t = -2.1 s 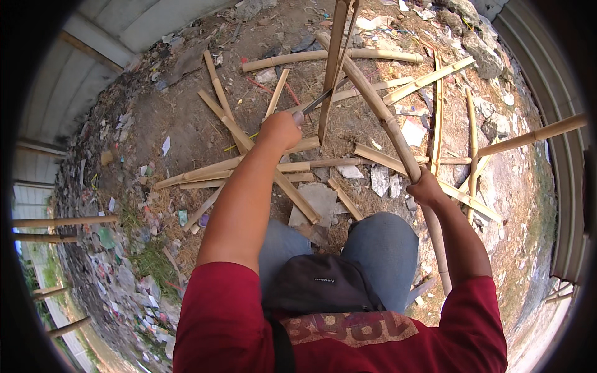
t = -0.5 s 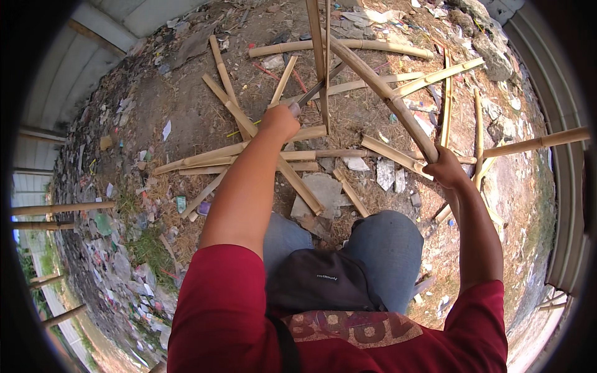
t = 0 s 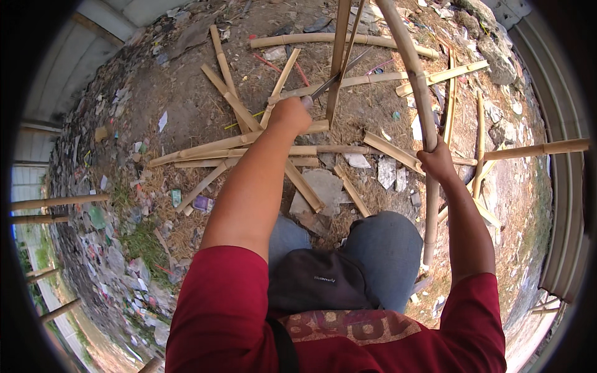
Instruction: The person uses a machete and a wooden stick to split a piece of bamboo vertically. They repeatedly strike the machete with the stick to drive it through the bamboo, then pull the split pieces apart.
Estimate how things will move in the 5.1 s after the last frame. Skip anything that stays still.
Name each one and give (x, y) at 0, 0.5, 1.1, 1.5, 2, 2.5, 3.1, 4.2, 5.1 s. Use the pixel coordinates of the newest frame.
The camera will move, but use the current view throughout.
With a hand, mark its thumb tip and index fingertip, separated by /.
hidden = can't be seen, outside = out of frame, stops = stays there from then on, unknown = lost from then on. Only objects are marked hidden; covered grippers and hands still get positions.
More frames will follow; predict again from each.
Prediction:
machete: (326, 86) (324, 90) (326, 96) (328, 97) (323, 99) (326, 105) (350, 106) (420, 117) (353, 143)
partly split bamboo piece: (340, 54) (335, 59) (338, 63) (342, 63) (330, 62) (335, 59) (361, 58) (442, 26) (352, 100)
round bamboo stick: (426, 119) (469, 113) (437, 128) (407, 142) (443, 116) (440, 234) (432, 269) stops
left hand: (303, 114)/(295, 111) (304, 118)/(296, 116) (310, 122)/(302, 122) (313, 124)/(305, 121) (304, 131)/(296, 128) (318, 120)/(312, 128) (358, 130)/(363, 132) outside (230, 323)/(232, 325)
right hand: (426, 149)/(431, 141) (458, 134)/(463, 124) (438, 154)/(441, 143) (406, 166)/(410, 157) (435, 136)/(439, 127) (430, 264)/(438, 262) (378, 142)/(378, 145) (438, 162)/(447, 172) (365, 194)/(375, 197)

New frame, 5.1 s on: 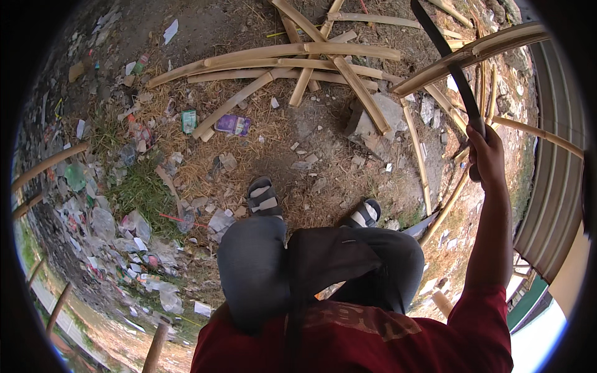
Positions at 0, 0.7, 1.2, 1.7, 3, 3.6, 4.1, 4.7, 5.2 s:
machete: (462, 84) (459, 133) (434, 117) (452, 143) (420, 123) (457, 121) (448, 127) (440, 128) (429, 131)
partly split bamboo piece: (471, 54) (491, 112) (476, 90) (475, 127) (461, 76) (475, 96) (474, 102) (471, 91) (476, 101)
left hand: (254, 266)/(256, 268) (213, 251)/(207, 243) outside outside (286, 136)/(299, 141) (253, 141)/(289, 138) (244, 141)/(286, 139) (238, 140)/(283, 138) (234, 134)/(280, 135)
right hand: (469, 127)/(468, 131) (445, 159)/(443, 163) (427, 145)/(429, 144) (435, 160)/(432, 161) (415, 154)/(419, 151) (455, 159)/(446, 157) (455, 160)/(444, 164) (447, 156)/(439, 160) (436, 156)/(428, 163)

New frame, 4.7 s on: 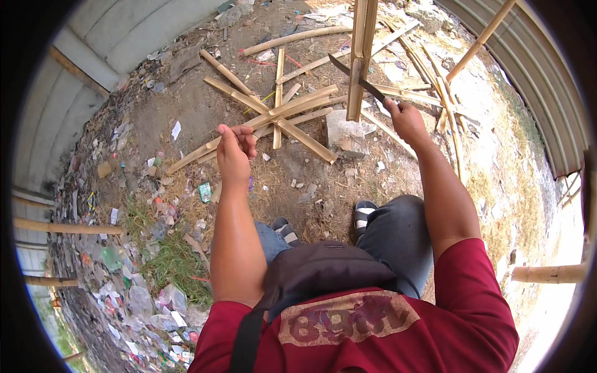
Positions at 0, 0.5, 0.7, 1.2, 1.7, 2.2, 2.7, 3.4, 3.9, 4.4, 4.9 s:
machete: (369, 89) (371, 101) (383, 78) (361, 100) (381, 57) (367, 103) (365, 109) (363, 116) (370, 119) (363, 128) (375, 98)
partly split bamboo piece: (362, 48) (378, 54) (381, 47) (354, 61) (363, 45) (351, 57) (353, 66) (350, 70) (362, 55) (358, 51) (386, 54)
left hand: (218, 127)/(250, 132) (215, 125)/(247, 130) (214, 126)/(247, 131) (206, 127)/(239, 130) (205, 130)/(239, 133) (201, 130)/(235, 132) (196, 139)/(228, 140) (196, 143)/(227, 144) (258, 26)/(265, 31) unknown
right hand: (387, 100)/(394, 115) (388, 112)/(393, 127) (403, 95)/(409, 110) (378, 111)/(385, 124) (399, 79)/(401, 94) (385, 117)/(392, 129) (379, 126)/(385, 137) (377, 135)/(380, 139) (390, 147)/(388, 150) (390, 155)/(396, 158) (394, 127)/(398, 136)

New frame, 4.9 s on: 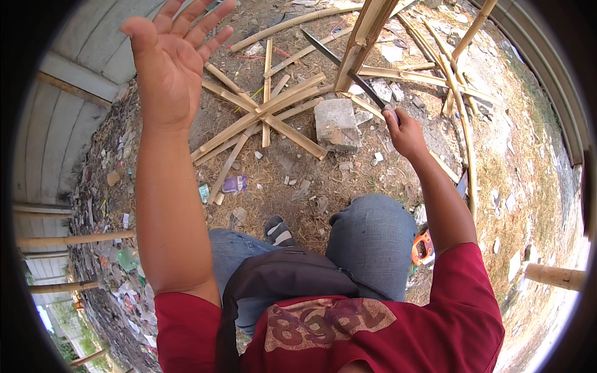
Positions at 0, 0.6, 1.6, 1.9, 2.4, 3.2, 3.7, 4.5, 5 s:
machete: (360, 84) (359, 71) (361, 103) (361, 64) (350, 100) (353, 96) (353, 114) (352, 123) (353, 125)
partly split bamboo piece: (367, 33) (355, 33) (356, 42) (361, 29) (342, 45) (340, 43) (332, 55) (331, 40) (327, 44)
left hand: (122, 28)/outside (185, 171)/(211, 162) (182, 172)/(212, 161) (186, 172)/(214, 162) (187, 168)/(216, 160) (183, 169)/(215, 160) (186, 173)/(214, 165) outside outside
right hand: (383, 116)/(391, 125) (389, 91)/(396, 103) (381, 118)/(391, 132) (393, 90)/(395, 102) (372, 107)/(382, 120) (379, 106)/(388, 122) (374, 136)/(384, 145) (371, 152)/(379, 157) (375, 152)/(383, 156)

